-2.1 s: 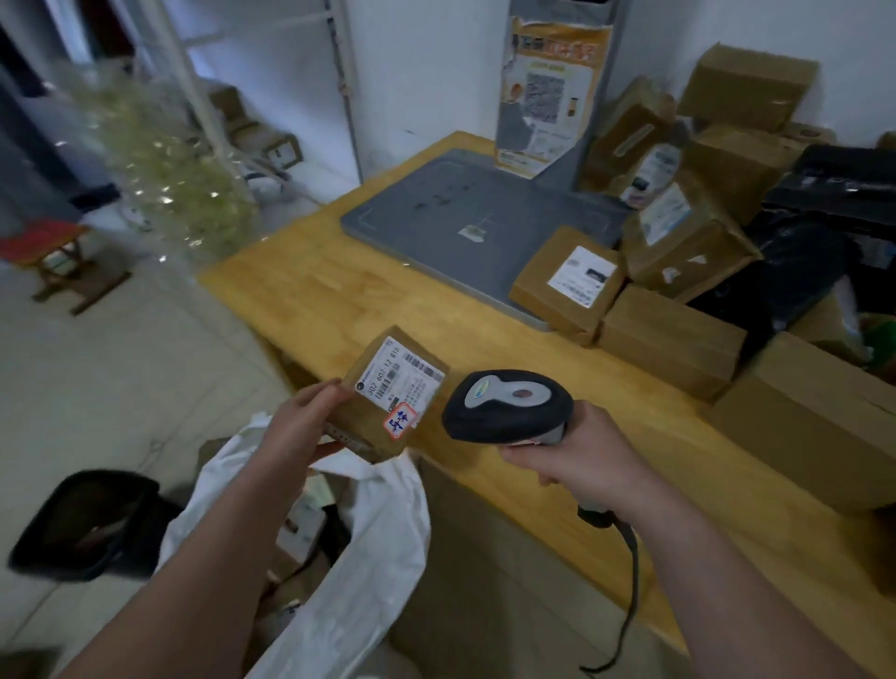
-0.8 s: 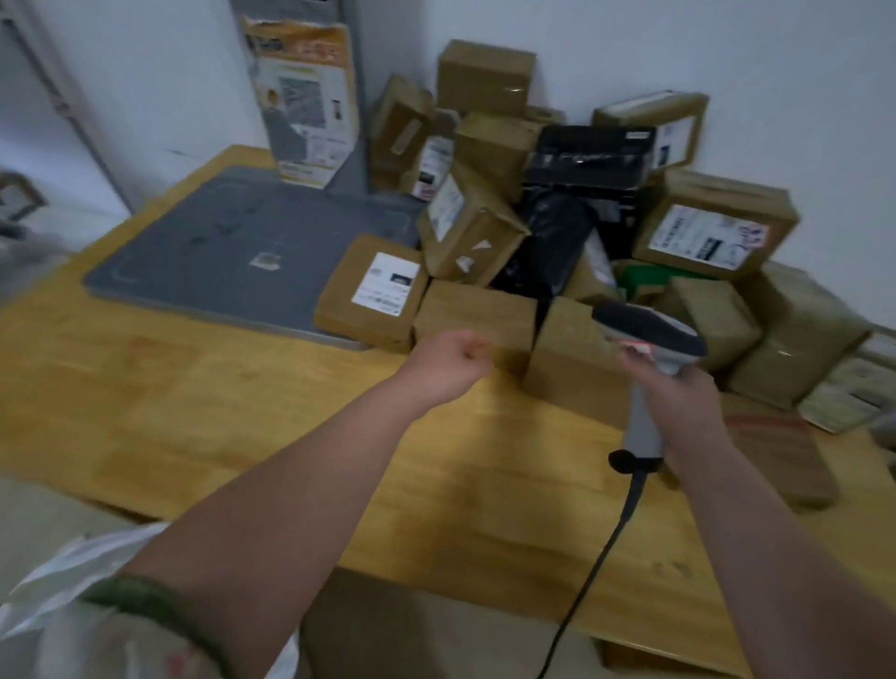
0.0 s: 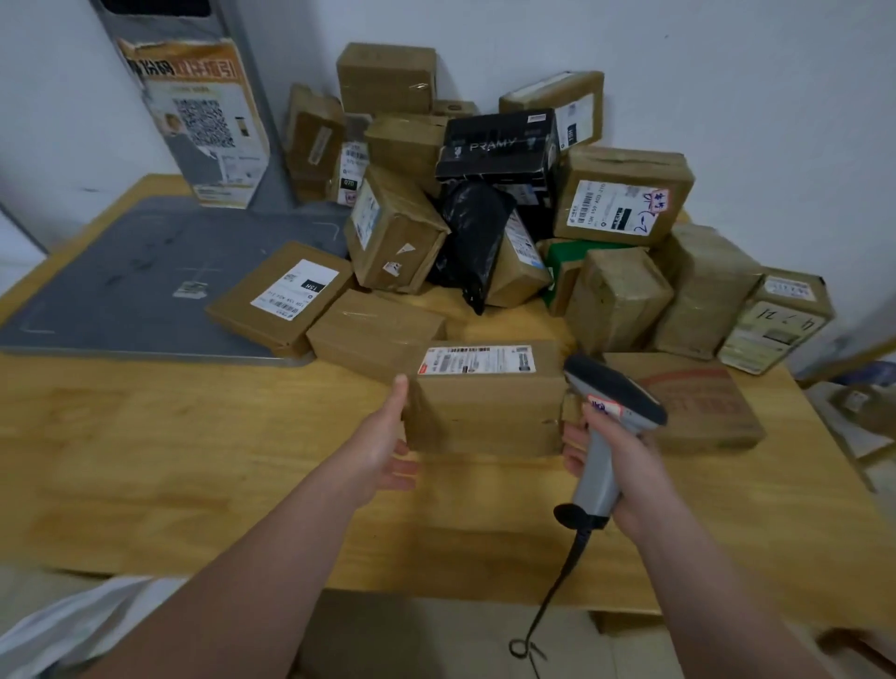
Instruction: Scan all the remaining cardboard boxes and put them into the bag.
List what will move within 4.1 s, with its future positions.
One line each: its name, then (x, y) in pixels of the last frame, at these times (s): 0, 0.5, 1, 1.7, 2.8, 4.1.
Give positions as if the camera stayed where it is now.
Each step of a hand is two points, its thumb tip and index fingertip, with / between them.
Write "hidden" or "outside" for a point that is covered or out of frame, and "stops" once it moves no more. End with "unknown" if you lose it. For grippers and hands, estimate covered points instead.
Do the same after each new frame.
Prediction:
handheld barcode scanner: (605, 427) (588, 483) (550, 475) (526, 493) (159, 588) (421, 387)
large cardboard box with red-cornered label: (484, 398) (459, 425) (420, 430) (382, 441) outside hidden
left hand: (402, 375)/(406, 411) (395, 413)/(391, 433) (381, 435)/(343, 397) (325, 451)/(297, 413) outside (265, 406)/(270, 385)
right hand: (576, 409)/(577, 411) (553, 461)/(549, 462) (505, 487)/(524, 496) (488, 524)/(495, 510) (123, 642)/(137, 639) (387, 387)/(392, 381)

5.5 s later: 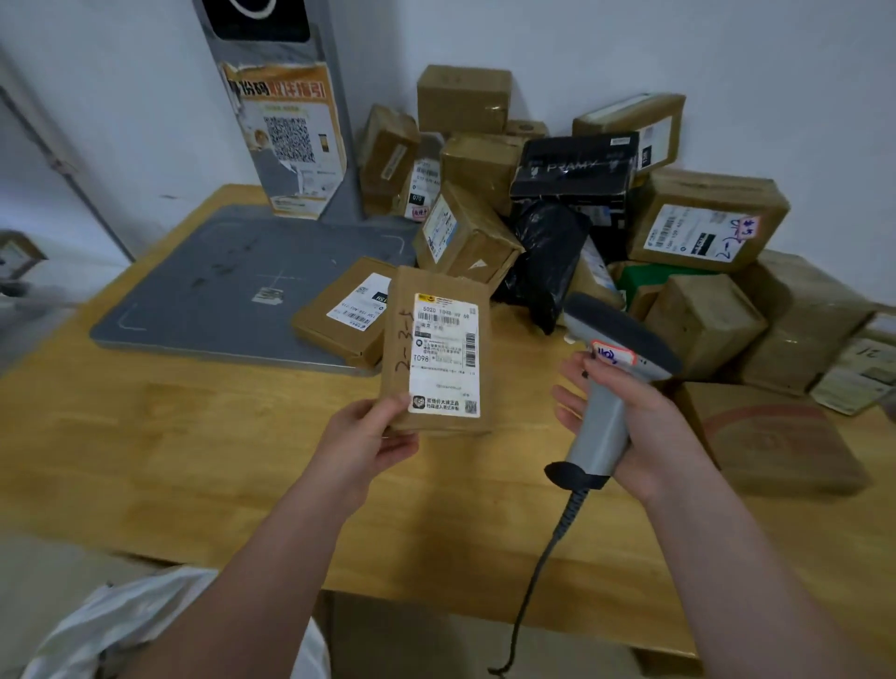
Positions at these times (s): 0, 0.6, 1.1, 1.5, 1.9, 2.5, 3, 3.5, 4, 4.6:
handheld barcode scanner: (608, 381) (585, 415) (586, 417) (588, 418) (557, 414) (432, 416) (259, 499) (160, 578) (94, 480) (338, 318)
cardboard box with yellow-cornered label and handwriting: (437, 350) (424, 358) (417, 357) (389, 361) (370, 370) (299, 397) (147, 557) outside outside outside
left hand: (407, 396)/(405, 406) (402, 442)/(390, 429) (397, 441)/(379, 427) (379, 440)/(361, 433) (356, 449)/(344, 444) (262, 487)/(259, 483) outside/(8, 677) outside outside/(5, 562) (238, 347)/(241, 332)
right hand: (580, 357)/(566, 352) (538, 399)/(534, 393) (530, 403)/(528, 401) (531, 405)/(532, 412) (503, 408)/(500, 412) (383, 417)/(390, 432) (204, 521)/(220, 529) (106, 613)/(124, 616) (47, 499)/(61, 505) (317, 310)/(316, 316)

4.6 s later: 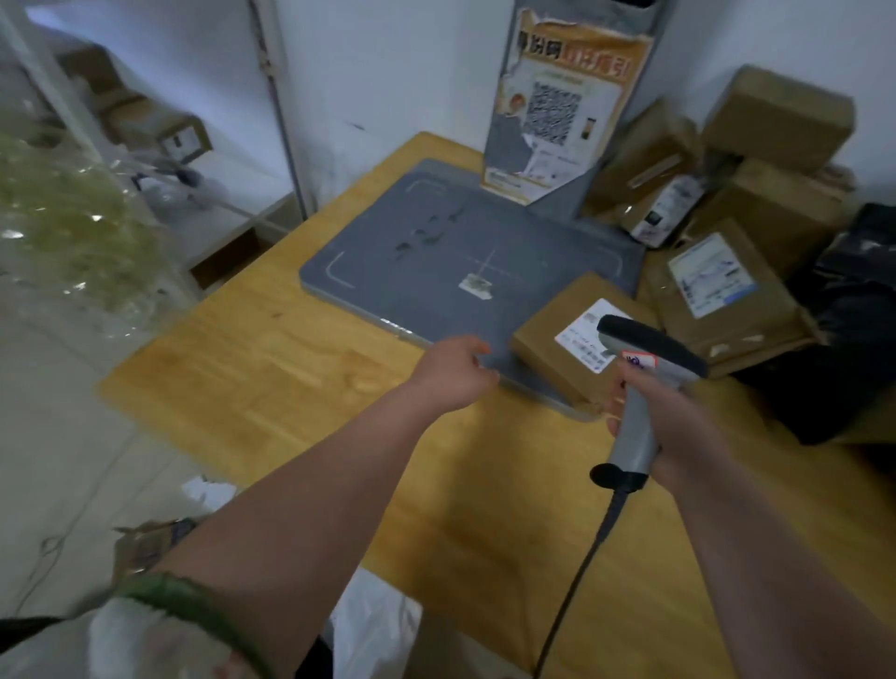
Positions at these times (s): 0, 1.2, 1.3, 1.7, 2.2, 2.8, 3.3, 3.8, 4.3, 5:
handheld barcode scanner: (644, 385) (818, 470) (835, 479) (866, 507) (895, 532) (893, 569) (819, 555) (559, 595) (482, 611) (591, 527)
flat cardboard box with 15H label: (581, 340) (592, 359) (594, 349) (595, 342) (591, 355) (529, 384) (497, 406) (283, 676) outside outside
left hand: (497, 367)/(489, 343) (580, 434)/(568, 415) (583, 431)/(572, 410) (587, 441)/(569, 405) (571, 457)/(559, 420) (508, 474)/(494, 445) (466, 500)/(447, 464) outside/(142, 676) outside (376, 534)/(358, 508)
right hand: (613, 363)/(613, 372) (793, 450)/(757, 432) (800, 460)/(772, 446) (810, 488)/(798, 484) (826, 517)/(835, 535) (817, 553)/(840, 583) (748, 543)/(762, 566) (509, 618)/(513, 624) (440, 643)/(454, 648) (547, 537)/(548, 540)

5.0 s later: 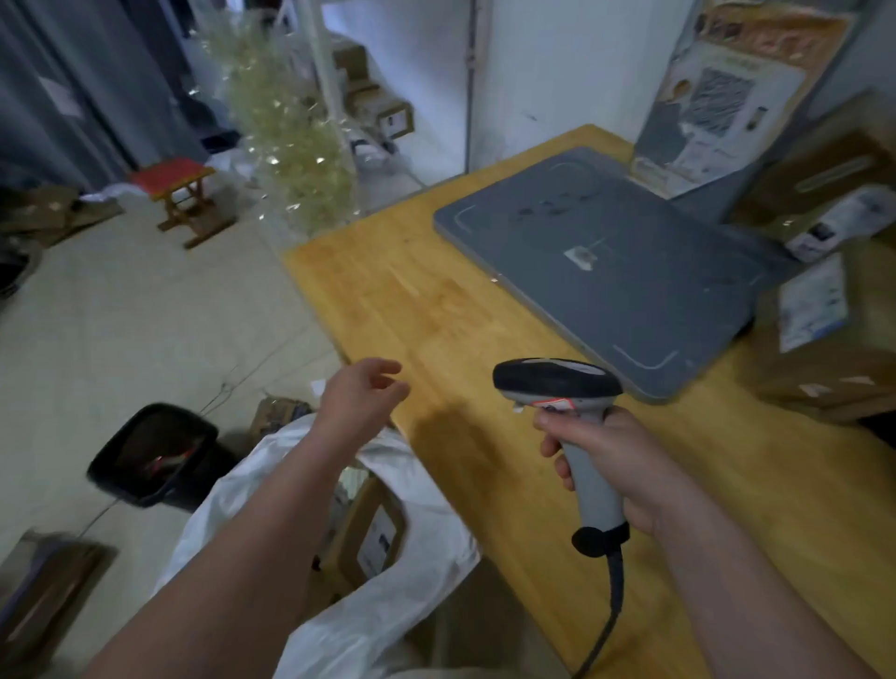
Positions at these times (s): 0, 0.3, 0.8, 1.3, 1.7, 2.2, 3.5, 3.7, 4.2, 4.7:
handheld barcode scanner: (574, 427) (816, 424) outside outside outside outside outside outside outside outside
taped cardboard box with blue-striped label: (826, 329) (826, 329) (821, 332) (817, 328) (819, 332) (740, 448) (679, 416) (656, 364) (625, 345) (612, 345)
left hand: (406, 380)/(402, 364) (646, 329)/(644, 310) (866, 352)/(843, 310) (881, 358)/(856, 315) (891, 349)/outside (781, 431)/(788, 391) (667, 463)/(651, 437) (667, 463)/(612, 381) (657, 462)/(608, 378) (620, 449)/(587, 376)
right hand: (530, 418)/(533, 425) (777, 388)/(762, 398) outside outside outside outside outside outside (863, 539)/(844, 530) (835, 544)/(826, 535)

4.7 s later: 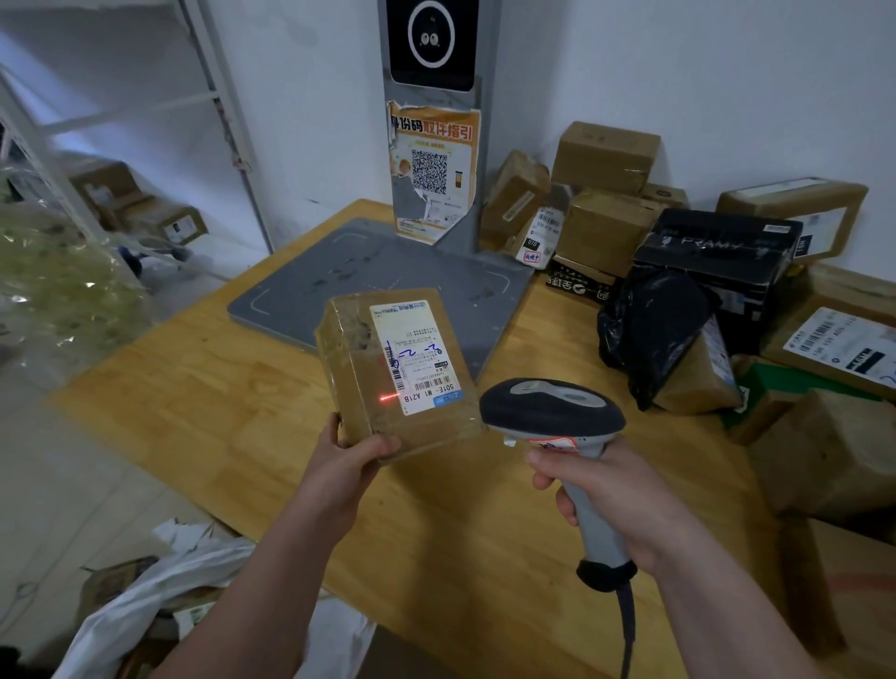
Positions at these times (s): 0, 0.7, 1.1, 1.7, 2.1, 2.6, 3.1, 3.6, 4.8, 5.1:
handheld barcode scanner: (570, 455) (483, 440) (442, 446) (438, 455) (438, 455) hidden hidden hidden hidden hidden
large white woven bag: (203, 623) (203, 623) (203, 623) (203, 623) outside outside outside outside outside outside
taped cardboard box with blue-striped label: (399, 371) (257, 406) (164, 451) outside outside outside outside outside stops
left hand: (402, 451)/(376, 403) (299, 471)/(259, 438) (231, 512)/(208, 483) outside/(37, 632) outside outside outside outside outside outside
right hand: (522, 452)/(520, 449) (444, 448)/(451, 446) (423, 458)/(425, 453) (340, 469)/(352, 460) (248, 677)/(259, 669) (303, 661)/(326, 625) (245, 590)/(246, 572) (133, 545)/(114, 558) (34, 480)/(3, 481) (9, 476)/(0, 452)

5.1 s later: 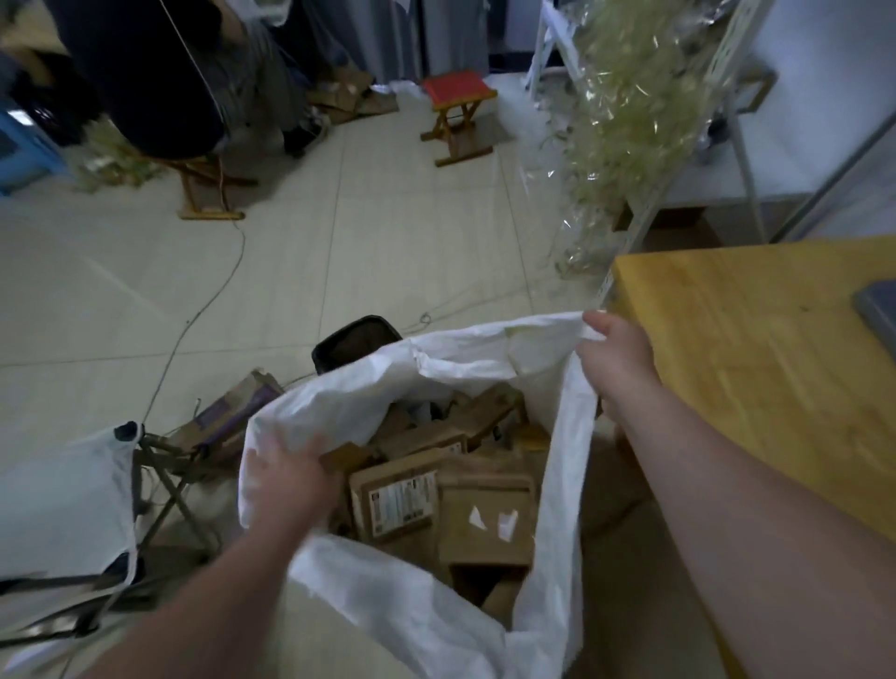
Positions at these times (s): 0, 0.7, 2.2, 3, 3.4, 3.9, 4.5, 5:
large white woven bag: (427, 490) (433, 664) outside (498, 595) (518, 603) (508, 589) (507, 584) (476, 527)
left hand: (335, 462)/(325, 428) outside (335, 529)/(347, 515) (379, 514)/(376, 493) (372, 468)/(360, 452) (340, 444)/(343, 408) (312, 479)/(298, 417) (193, 386)/(189, 320)
right hand: (591, 340)/(589, 304) (622, 396)/(652, 352) (553, 488)/(527, 460) (522, 556)/(551, 540) (620, 492)/(646, 446) (619, 451)/(603, 460) (655, 421)/(652, 393) (791, 308)/(766, 231)

